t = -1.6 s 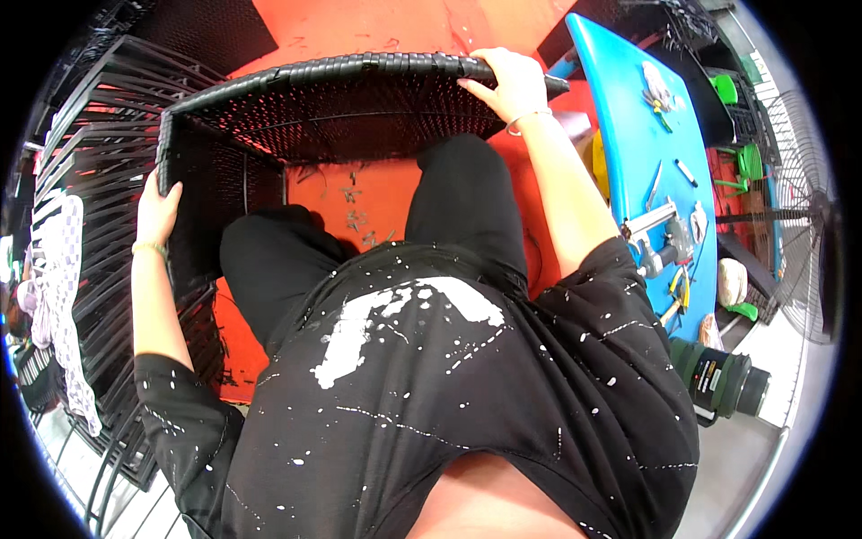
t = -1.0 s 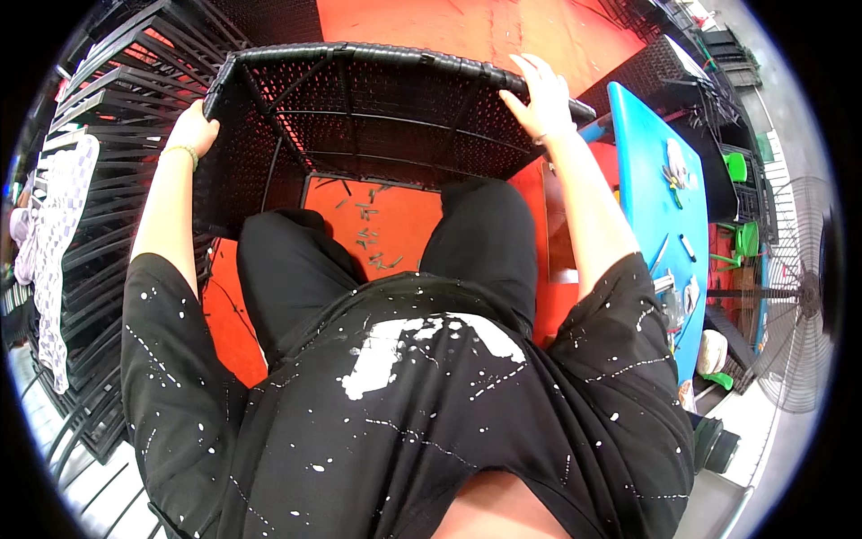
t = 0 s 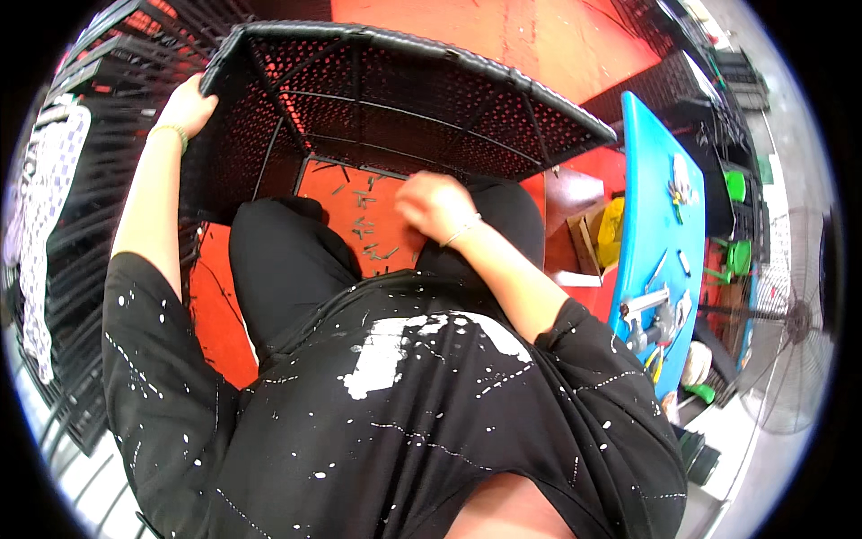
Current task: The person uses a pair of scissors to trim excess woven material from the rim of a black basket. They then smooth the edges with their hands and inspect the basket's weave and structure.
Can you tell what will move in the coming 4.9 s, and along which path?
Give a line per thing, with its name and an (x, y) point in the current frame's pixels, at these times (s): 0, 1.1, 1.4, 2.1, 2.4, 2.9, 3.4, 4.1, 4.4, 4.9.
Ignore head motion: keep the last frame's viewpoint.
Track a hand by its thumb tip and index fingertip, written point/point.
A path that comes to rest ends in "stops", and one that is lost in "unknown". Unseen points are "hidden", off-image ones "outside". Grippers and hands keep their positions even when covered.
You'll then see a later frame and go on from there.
black woven basket: (374, 105) (336, 120) (331, 121) (334, 126) (331, 120) (370, 107) (385, 114) (352, 143) (313, 146) (278, 137)
left hand: (212, 96)/(209, 81) (216, 98)/(211, 87) (220, 102)/(216, 94) (215, 108)/(216, 101) (219, 107)/(221, 100) (211, 101)/(209, 89) (207, 108)/(203, 89) (185, 167)/(210, 149) (161, 172)/(181, 149) (156, 215)/(148, 207)
right hand: (404, 210)/(405, 198) (396, 70)/(419, 23) (379, 58)/(406, 38) (370, 34)/(379, 23) (345, 49)/(367, 22) (378, 150)/(392, 84) (456, 144)/(485, 92) (205, 136)/(232, 147) (236, 77)/(254, 81) outside

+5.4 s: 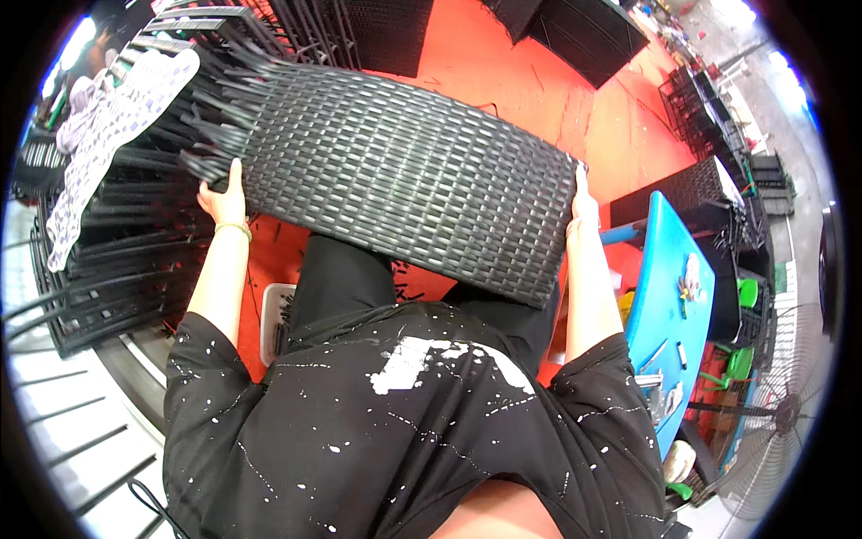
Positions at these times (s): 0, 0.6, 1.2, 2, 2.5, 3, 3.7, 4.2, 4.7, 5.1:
black woven basket: (404, 175) (397, 176) (400, 204) (409, 192) (411, 170) (413, 161) (411, 181) (405, 184) (406, 192) (403, 200)
left hand: (236, 163)/(209, 178) (260, 177)/(270, 191) (306, 197)/(307, 190) (362, 185)/(364, 163) (377, 209)/(383, 176) (382, 191)/(378, 165) (355, 181)/(349, 156) (333, 164)/(326, 142) (334, 172)/(331, 149) (331, 175)/(329, 156)
right hand: (578, 161)/(559, 180) (514, 192)/(515, 204) (481, 269)/(485, 263) (457, 238)/(458, 212) (447, 249)/(457, 211) (442, 212)/(458, 194) (464, 210)/(482, 195) (442, 218)/(447, 202) (452, 211)/(451, 196) (428, 213)/(434, 216)

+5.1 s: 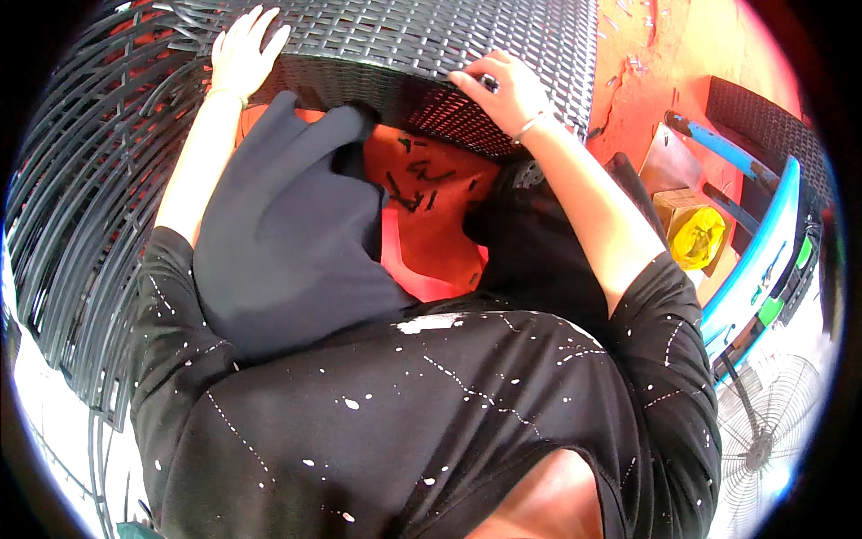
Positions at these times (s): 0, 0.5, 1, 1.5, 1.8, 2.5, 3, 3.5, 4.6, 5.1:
black woven basket: (411, 47) (412, 46) (424, 57) (445, 66) (438, 41) (422, 49) (433, 46) (431, 47) (422, 50) (409, 44)
long black plastic rattan strip: (488, 84) (496, 79) (504, 92) (487, 73) (466, 70) (445, 81) (463, 92) (486, 101) (483, 99) (518, 112)
left hand: (281, 34)/(271, 9) (281, 34)/(270, 14) (281, 33)/(271, 7) (464, 56)/(487, 28) (473, 83)/(454, 69) (436, 70)/(434, 64) (448, 87)/(441, 84) (443, 74)/(435, 73) (454, 82)/(444, 79) (491, 112)/(504, 94)
right hand: (457, 76)/(468, 74) (480, 91)/(497, 96) (535, 93)/(534, 95) (588, 151)/(584, 140) (580, 143)/(577, 134) (572, 146)/(572, 137) (576, 148)/(574, 141) (541, 132)/(541, 116) (508, 123)/(515, 110) (544, 122)/(544, 122)

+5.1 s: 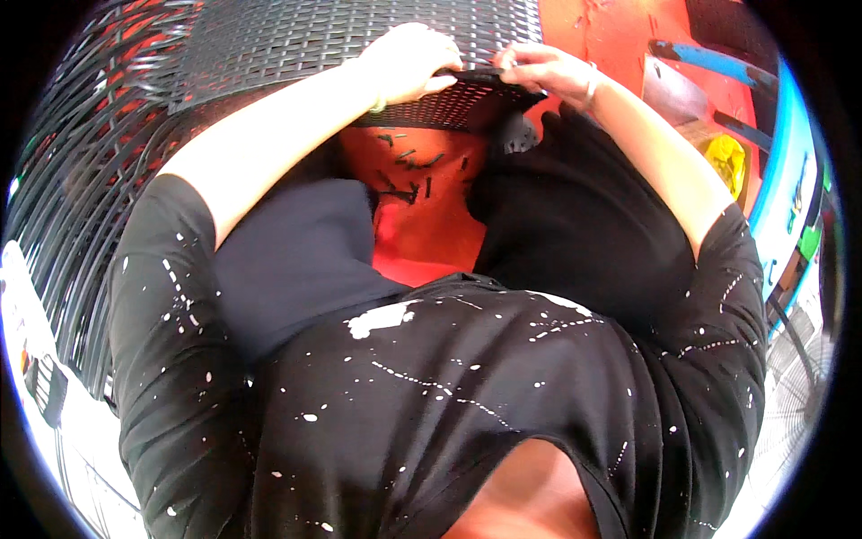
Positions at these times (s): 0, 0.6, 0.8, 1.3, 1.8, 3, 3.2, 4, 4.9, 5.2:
black woven basket: (357, 43) (361, 30) (362, 22) (381, 28) stops
long black plastic rattan strip: (474, 74) (493, 72) (500, 72) (537, 79) (510, 91) (449, 26) (456, 27) (523, 47) hidden hidden
left hand: (448, 82)/(456, 61) (516, 96)/(498, 84) (491, 103)/(490, 76) (513, 79)/(470, 95) (458, 91)/(429, 133) (401, 53)/(405, 64) (408, 25)/(420, 36) (462, 93)/(458, 77) (327, 17)/outside (432, 98)/(445, 64)
right hand: (503, 76)/(505, 76) (518, 100)/(506, 83) (533, 99)/(526, 92) (568, 40)/(560, 40) (543, 94)/(537, 86) (531, 78)/(528, 74) (539, 80)/(532, 74) (584, 19)/(583, 52) (540, 88)/(539, 81) (527, 85)/(531, 76)

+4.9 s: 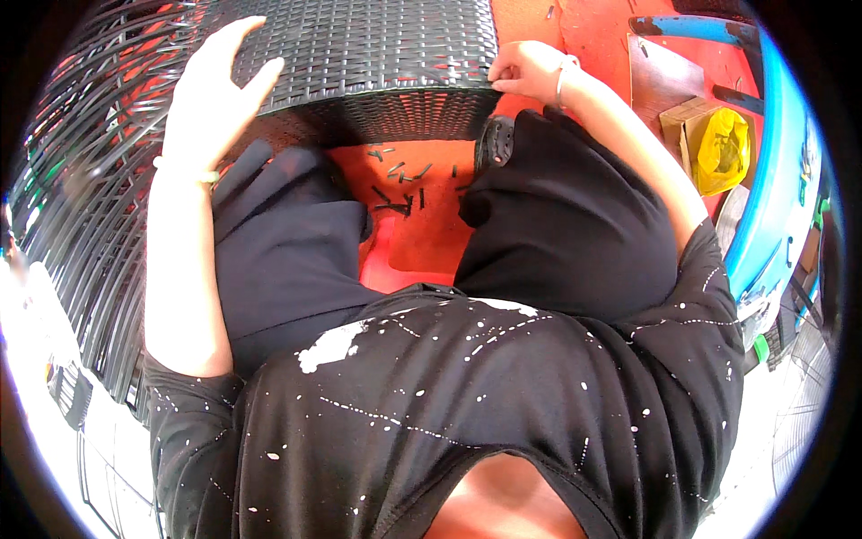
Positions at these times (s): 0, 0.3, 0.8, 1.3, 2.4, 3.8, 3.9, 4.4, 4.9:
black woven basket: (343, 61) (343, 61) (336, 60) (345, 66) (350, 51) (347, 55) (348, 54) (350, 47) (356, 47)
black plastic rattan strip: hidden hidden (465, 75) (462, 73) (511, 74) (517, 69) (506, 70) (469, 74) (570, 63)
left hand: (268, 61)/(254, 23) (379, 112)/(386, 79) (366, 98)/(342, 48) (370, 100)/(356, 50) stops
right hand: (500, 83)/(500, 76) (489, 82)/(492, 73) (488, 87)/(500, 75) (473, 86)/(488, 75) (536, 67)/(541, 78) (473, 17)/(466, 8) (464, 50)/(469, 46) (467, 63)/(483, 60) (662, 12)/(661, 21)

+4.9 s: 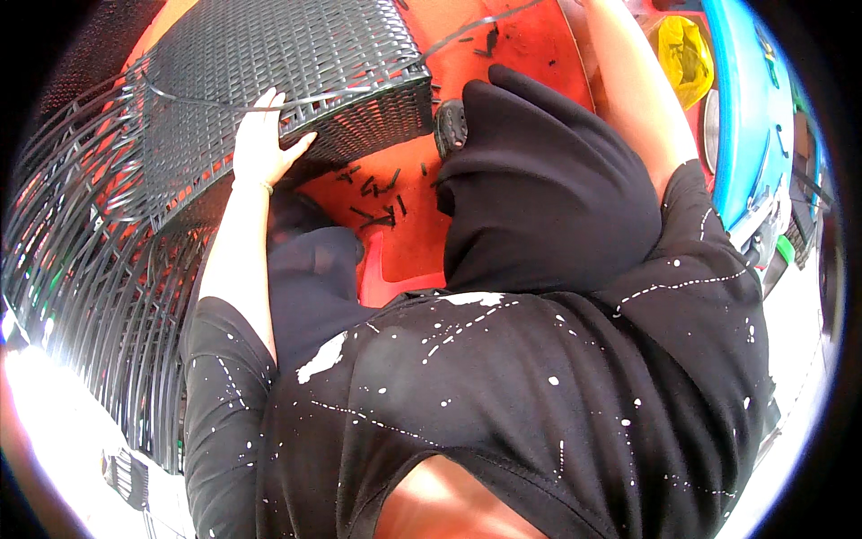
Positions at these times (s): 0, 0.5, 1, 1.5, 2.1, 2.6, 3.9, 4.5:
black woven basket: (283, 88) (280, 89) (278, 88) (272, 97) (275, 94) (275, 91) (266, 104) (268, 90)
black plastic rattan strip: (478, 24) outside stops
long black plastic rattan strip: (260, 109) (262, 110) (258, 112) (257, 107) (277, 99) (503, 6) outside outside
left hand: (306, 134)/(276, 94) (302, 135)/(275, 95) (307, 136)/(277, 95) (308, 135)/(278, 95) (308, 136)/(277, 98) (309, 135)/(278, 94) (343, 127)/(325, 82) (316, 114)/(299, 79)
right hand: outside outside (406, 73)/(410, 59) (436, 72)/(435, 61) (434, 43)/(432, 30) outside (428, 68)/(423, 54) (419, 57)/(423, 45)

